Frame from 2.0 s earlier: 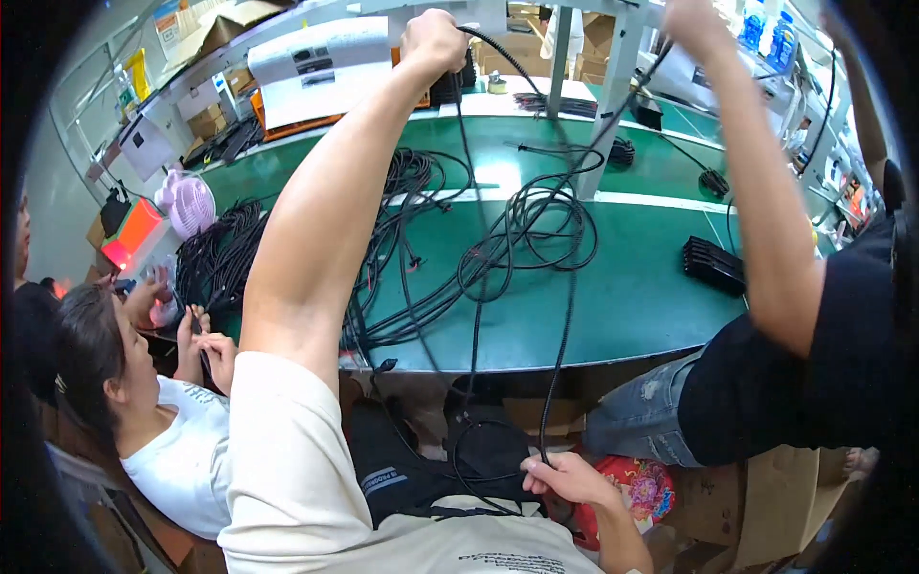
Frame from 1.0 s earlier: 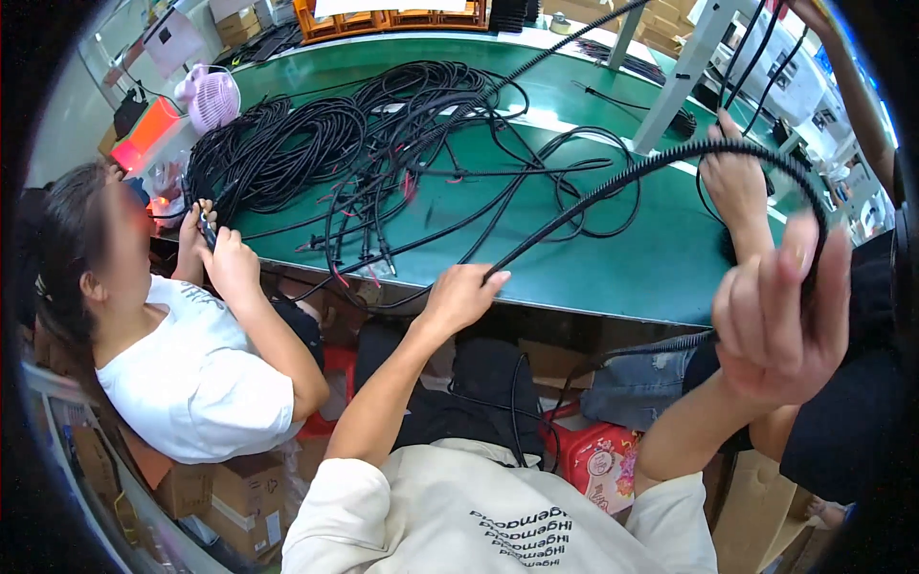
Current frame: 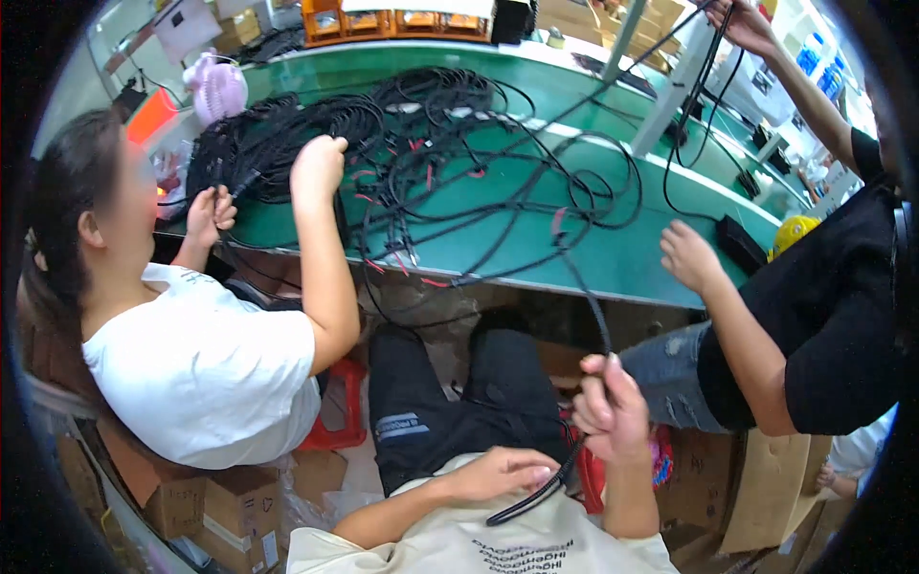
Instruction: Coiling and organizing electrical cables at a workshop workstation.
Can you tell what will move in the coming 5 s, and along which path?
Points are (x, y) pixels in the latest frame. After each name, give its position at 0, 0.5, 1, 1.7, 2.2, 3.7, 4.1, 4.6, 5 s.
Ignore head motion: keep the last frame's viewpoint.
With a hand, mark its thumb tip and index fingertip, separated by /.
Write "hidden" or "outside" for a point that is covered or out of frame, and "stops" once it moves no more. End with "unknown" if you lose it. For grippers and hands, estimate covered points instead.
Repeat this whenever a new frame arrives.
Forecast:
black corrugated cable with attached strap: (574, 452) (560, 408) (558, 369) (562, 374) (558, 386) (562, 382) (592, 342) (586, 326) (550, 371)
left hand: (543, 466)/(549, 444) (491, 264)/(500, 239) (553, 423)/(559, 408) (502, 456)/(500, 457) (486, 344)/(498, 334) (489, 215)/(477, 214) (499, 176)/(501, 170) (555, 371)/(543, 336) (544, 425)/(539, 406)
right hand: (621, 361)/(591, 368) (569, 429)/(545, 438) (589, 310)/(560, 311) (598, 296)/(577, 306) (578, 362)/(541, 374) (583, 401)/(564, 419) (615, 370)/(598, 383) (612, 327)/(597, 339) (574, 345)/(543, 351)

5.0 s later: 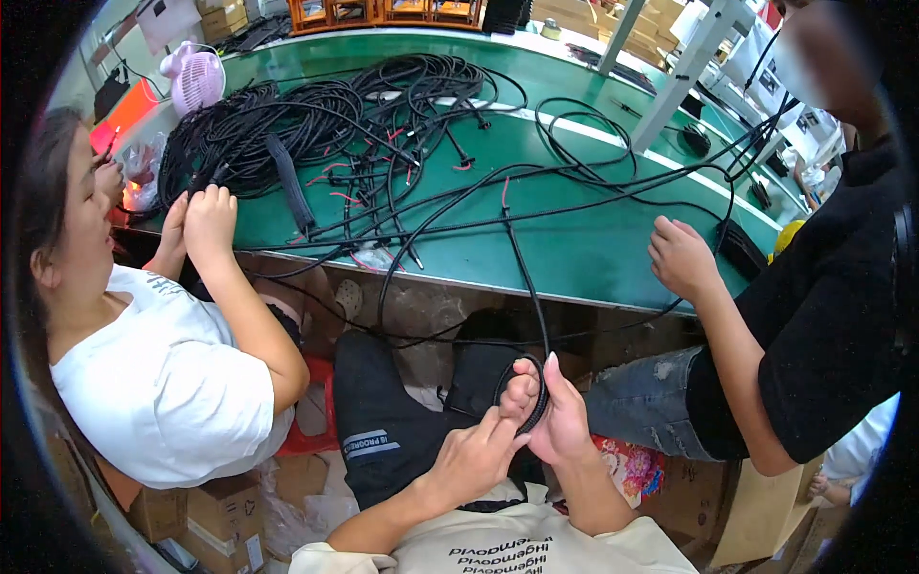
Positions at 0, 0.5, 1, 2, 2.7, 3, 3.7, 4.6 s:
black corrugated cable with attached strap: (528, 385) (561, 388) (526, 409) (519, 398) (524, 413) (507, 402) (513, 420) (508, 423)
left hand: (522, 440)/(517, 420) (482, 483)/(485, 470) (446, 394)/(456, 387) (493, 413)/(495, 379) (428, 372)/(438, 368) (496, 470)/(499, 434) (496, 429)/(495, 398) (487, 415)/(495, 387)
right hand: (555, 358)/(521, 365) (594, 351)/(592, 357) (533, 406)/(498, 417) (528, 370)/(497, 375) (531, 397)/(505, 404) (553, 372)/(523, 375) (523, 401)/(493, 410) (505, 414)/(482, 421)

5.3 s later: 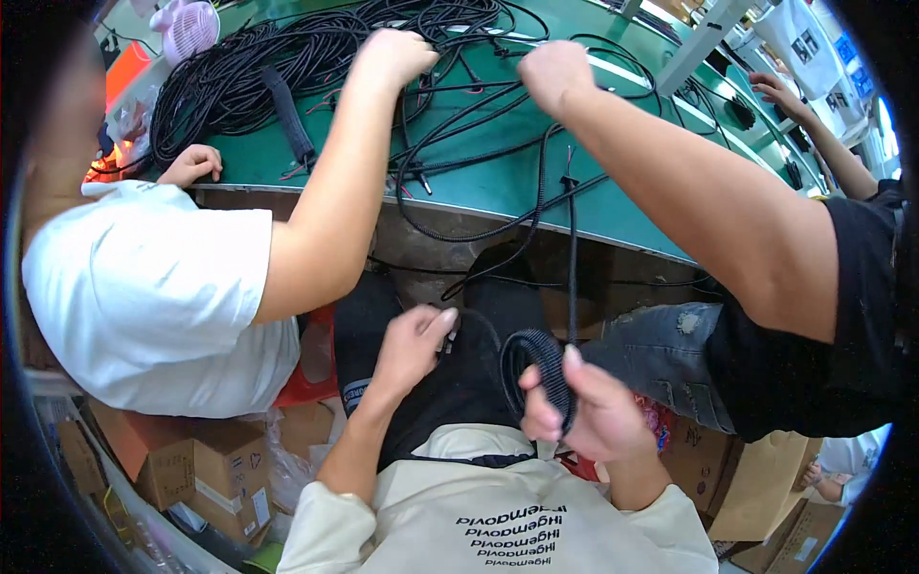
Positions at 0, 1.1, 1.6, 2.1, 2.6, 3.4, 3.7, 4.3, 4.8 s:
black corrugated cable with attached strap: (536, 376) (535, 381) (569, 312) (538, 363) (525, 338) (492, 436) (476, 458) (492, 399) (488, 380)
left hand: (451, 322)/(449, 337) (515, 298)/(497, 295) (490, 398)/(495, 380) (542, 320)/(520, 311) (510, 374)/(477, 324) (485, 422)/(482, 398) (493, 443)/(483, 443) (462, 408)/(445, 394) (478, 372)/(466, 382)
right hand: (576, 350)/(530, 381) (555, 346)/(515, 378) (614, 275)/(567, 292) (557, 345)/(512, 372) (578, 289)/(553, 292) (487, 441)/(502, 370) (488, 399)/(472, 442) (522, 355)/(519, 385) (512, 354)/(493, 365)

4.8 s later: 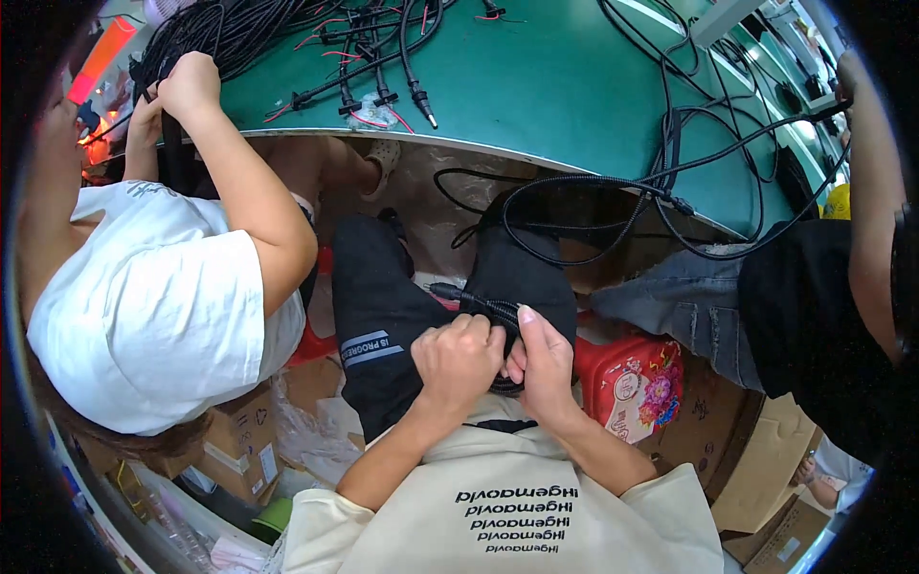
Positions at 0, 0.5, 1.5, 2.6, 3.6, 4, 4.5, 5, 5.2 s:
black corrugated cable with attached strap: (500, 339) (499, 390) (505, 394) (529, 351) (551, 299) (542, 286) (529, 302) (566, 335) (556, 343)
left hand: (489, 328)/(476, 340) (462, 386)/(449, 374) (513, 326)/(493, 333) (518, 330)/(520, 299) (557, 375)/(557, 335) (544, 325)/(549, 345) (540, 330)/(534, 366) (484, 295)/(496, 301) (553, 339)/(556, 306)
right hand: (527, 312)/(506, 322) (521, 353)/(499, 357) (543, 365)/(517, 372) (519, 331)/(527, 339) (552, 306)/(551, 284) (557, 300)/(566, 272) (544, 321)/(536, 303) (588, 324)/(582, 320) (594, 325)/(586, 336)

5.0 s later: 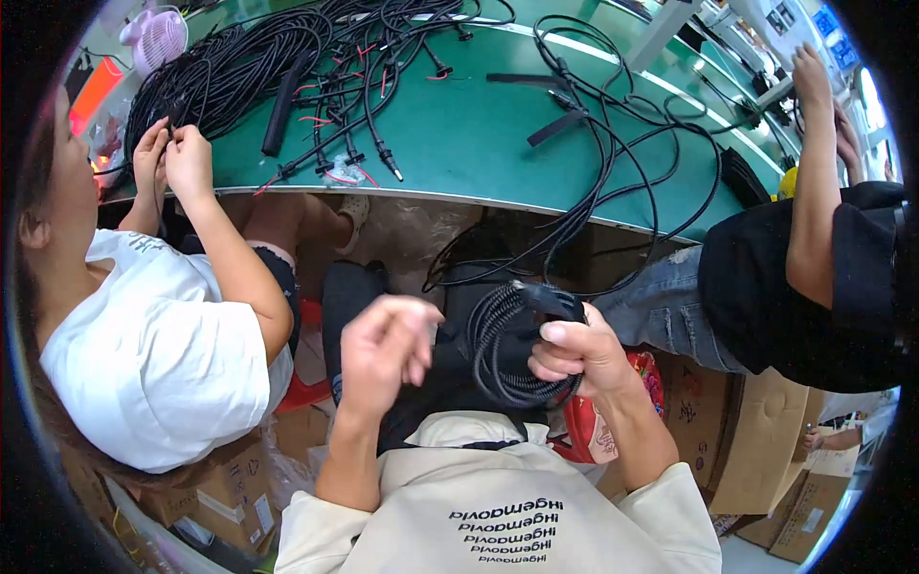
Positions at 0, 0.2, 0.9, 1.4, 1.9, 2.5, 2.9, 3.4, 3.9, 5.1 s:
black corrugated cable with attached strap: (523, 344) (516, 354) (526, 350) (502, 352) (529, 379) (601, 143) (534, 317) (512, 371) (515, 379) (517, 396)
left hand: (447, 320)/(459, 325) (514, 352)/(514, 323) (536, 327)/(526, 340) (508, 325)/(511, 316) (492, 303)/(489, 293) (550, 148)/(525, 105) (503, 287)/(514, 265) (493, 328)/(499, 311) (445, 305)/(453, 303) (495, 350)/(488, 343)
right hand: (541, 331)/(536, 330) (546, 332)/(541, 342) (557, 318)/(546, 337) (553, 275)/(517, 323) (540, 280)/(506, 358) (646, 81)/(626, 113) (566, 234)/(538, 277) (526, 315)/(505, 351) (549, 318)/(538, 364) (536, 321)/(519, 369)

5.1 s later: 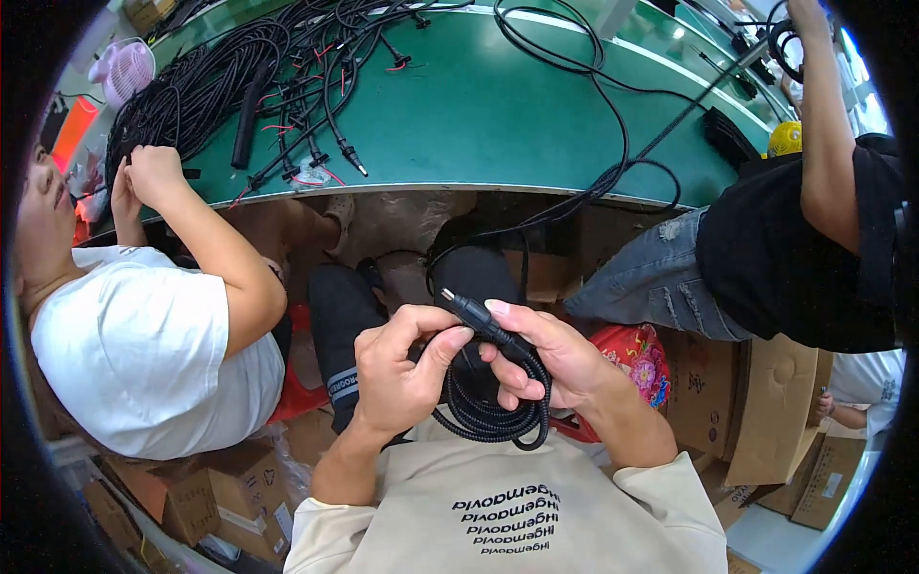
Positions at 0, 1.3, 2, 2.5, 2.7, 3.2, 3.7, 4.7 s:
black corrugated cable with attached strap: (488, 376) (491, 361) (474, 365) (475, 387) (489, 403) (493, 349) (475, 333) (484, 129)
left hand: (460, 329)/(452, 322) (467, 316)/(461, 304) (434, 331)/(444, 316) (459, 367)/(453, 361) (464, 374)/(464, 371) (485, 345)/(478, 275) (473, 311)/(486, 282) (421, 152)/(451, 128)
right hand: (502, 297)/(489, 348) (520, 290)/(491, 338) (515, 306)/(477, 348) (475, 371)/(479, 377) (496, 400)/(495, 401) (496, 335)/(498, 342) (476, 297)/(498, 252) (546, 101)/(527, 99)

